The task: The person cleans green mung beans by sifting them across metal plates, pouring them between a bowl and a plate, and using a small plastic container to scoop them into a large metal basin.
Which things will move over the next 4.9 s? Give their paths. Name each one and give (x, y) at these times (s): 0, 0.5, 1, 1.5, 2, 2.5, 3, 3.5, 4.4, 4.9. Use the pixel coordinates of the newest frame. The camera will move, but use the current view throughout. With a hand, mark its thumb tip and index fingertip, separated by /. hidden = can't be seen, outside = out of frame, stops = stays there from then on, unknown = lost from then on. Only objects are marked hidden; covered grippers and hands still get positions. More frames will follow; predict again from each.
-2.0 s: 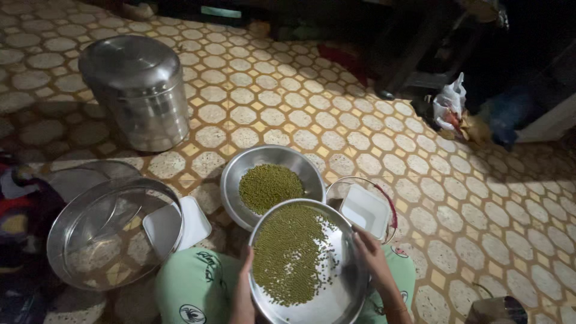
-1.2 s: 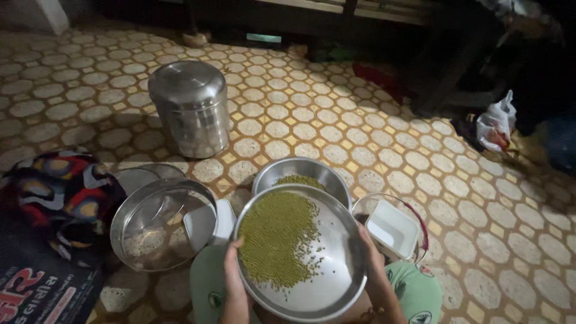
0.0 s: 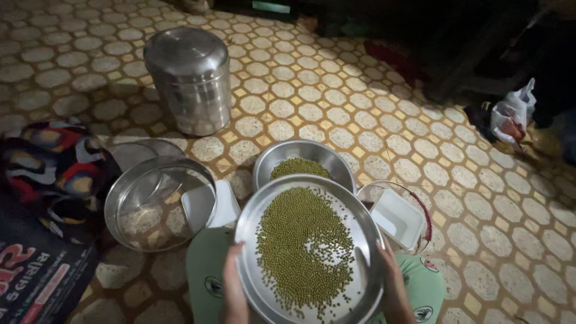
round steel plate with mung beans: (308, 252) (309, 257) (318, 260) (327, 263) (320, 260) (317, 255) (313, 254) (320, 259) (314, 260) (329, 270)
left hand: (244, 253)/(255, 246) (240, 265)/(252, 258) (245, 266)/(258, 258) (253, 265)/(264, 258) (250, 262)/(262, 256) (247, 254)/(260, 246) (241, 251)/(257, 242) (250, 252)/(263, 246) (249, 251)/(267, 246) (272, 251)/(290, 249)
right hand: (383, 242)/(376, 227) (387, 246)/(379, 238) (388, 253)/(383, 245) (398, 255)/(392, 243) (394, 253)/(382, 245) (397, 255)/(384, 249) (390, 261)/(387, 249) (393, 263)/(388, 250) (393, 259)/(393, 244) (303, 293)/(297, 257)

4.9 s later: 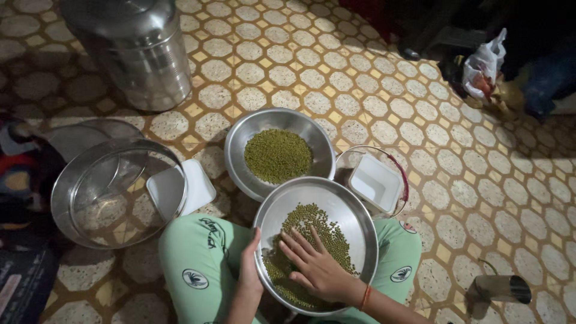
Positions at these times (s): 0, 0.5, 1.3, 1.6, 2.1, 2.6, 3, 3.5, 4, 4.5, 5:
right hand: (291, 273)/(283, 237) (286, 274)/(276, 244) (271, 274)/(265, 243) (271, 275)/(263, 244) (280, 260)/(279, 226) (279, 264)/(279, 229) (279, 264)/(279, 229) (279, 263)/(280, 228) (280, 262)/(280, 227) stops

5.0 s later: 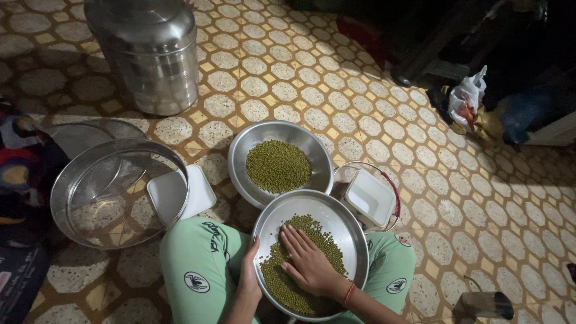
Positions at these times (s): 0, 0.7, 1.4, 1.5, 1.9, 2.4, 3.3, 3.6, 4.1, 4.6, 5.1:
right hand: (284, 264)/(284, 231) (286, 261)/(285, 228) (289, 258)/(287, 227) (289, 258)/(288, 226) (291, 255)/(289, 225) (293, 253)/(291, 223) (295, 250)/(294, 219) (302, 247)/(301, 215) (346, 225)/(342, 204) (346, 215)/(324, 207) (397, 231)/(376, 213)

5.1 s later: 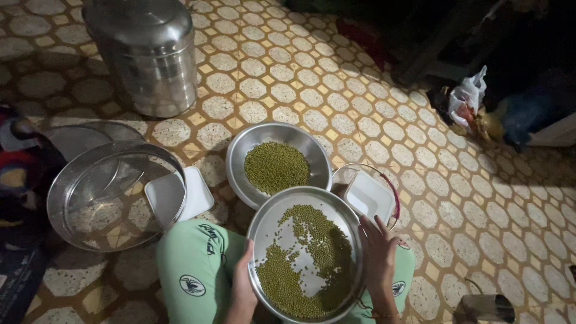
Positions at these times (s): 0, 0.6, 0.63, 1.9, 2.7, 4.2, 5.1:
round steel plate with mung beans: (308, 256) (298, 250) (299, 250) (305, 238) (308, 242) (284, 250) (294, 252)
left hand: (249, 244)/(266, 240) (238, 237)/(256, 236) (240, 238)/(257, 235) (241, 225)/(253, 225) (240, 231)/(248, 225) (213, 244)/(228, 236) (220, 246)/(231, 240)
right hand: (395, 237)/(375, 218) (363, 238)/(353, 229) (360, 236)/(351, 228) (381, 228)/(367, 220) (374, 233)/(370, 221) (346, 243)/(346, 229) (359, 247)/(359, 232)

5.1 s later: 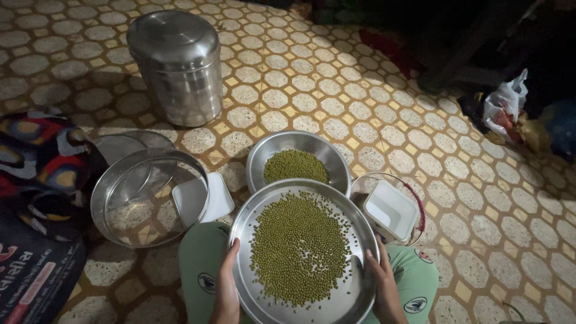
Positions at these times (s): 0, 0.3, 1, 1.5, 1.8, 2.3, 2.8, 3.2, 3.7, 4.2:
left hand: (233, 243)/(244, 240) (238, 245)/(252, 239) (238, 242)/(245, 241) (244, 241)/(245, 236) (246, 246)/(249, 243) (242, 249)/(250, 246) (246, 245)/(260, 244) (246, 247)/(261, 244) (247, 249)/(261, 246) (255, 236)/(266, 233)
right hand: (372, 253)/(374, 238) (372, 261)/(376, 244) (369, 265)/(369, 252) (372, 267)/(376, 253) (371, 269)/(372, 258) (370, 271)/(367, 262) (369, 270)/(369, 260) (370, 269)/(372, 261) (371, 269)/(372, 261) (369, 251)/(377, 240)

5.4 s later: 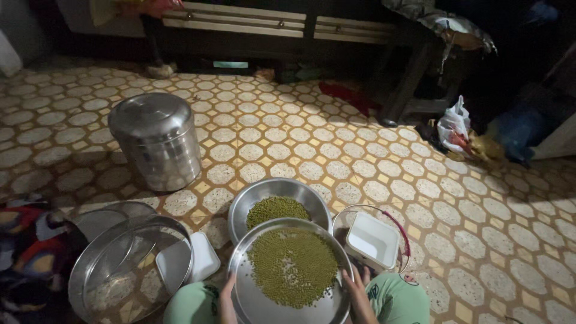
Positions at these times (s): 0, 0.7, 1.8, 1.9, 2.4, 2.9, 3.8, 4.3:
round steel plate with mung beans: (289, 276) (292, 278) (288, 276) (290, 271) (289, 270) (289, 269) (289, 264) (297, 258)
left hand: (233, 270)/(242, 264) (233, 280)/(242, 276) (234, 265)/(246, 261) (234, 264)/(246, 260) (236, 261)/(247, 257) (237, 258)/(249, 255) stops
right hand: (350, 268)/(350, 258) (350, 279)/(351, 264) (339, 266)/(338, 258) (338, 266)/(337, 255) (339, 264)/(340, 252) (340, 268)/(336, 254) (335, 262)/(334, 250) (345, 250)/(344, 243)

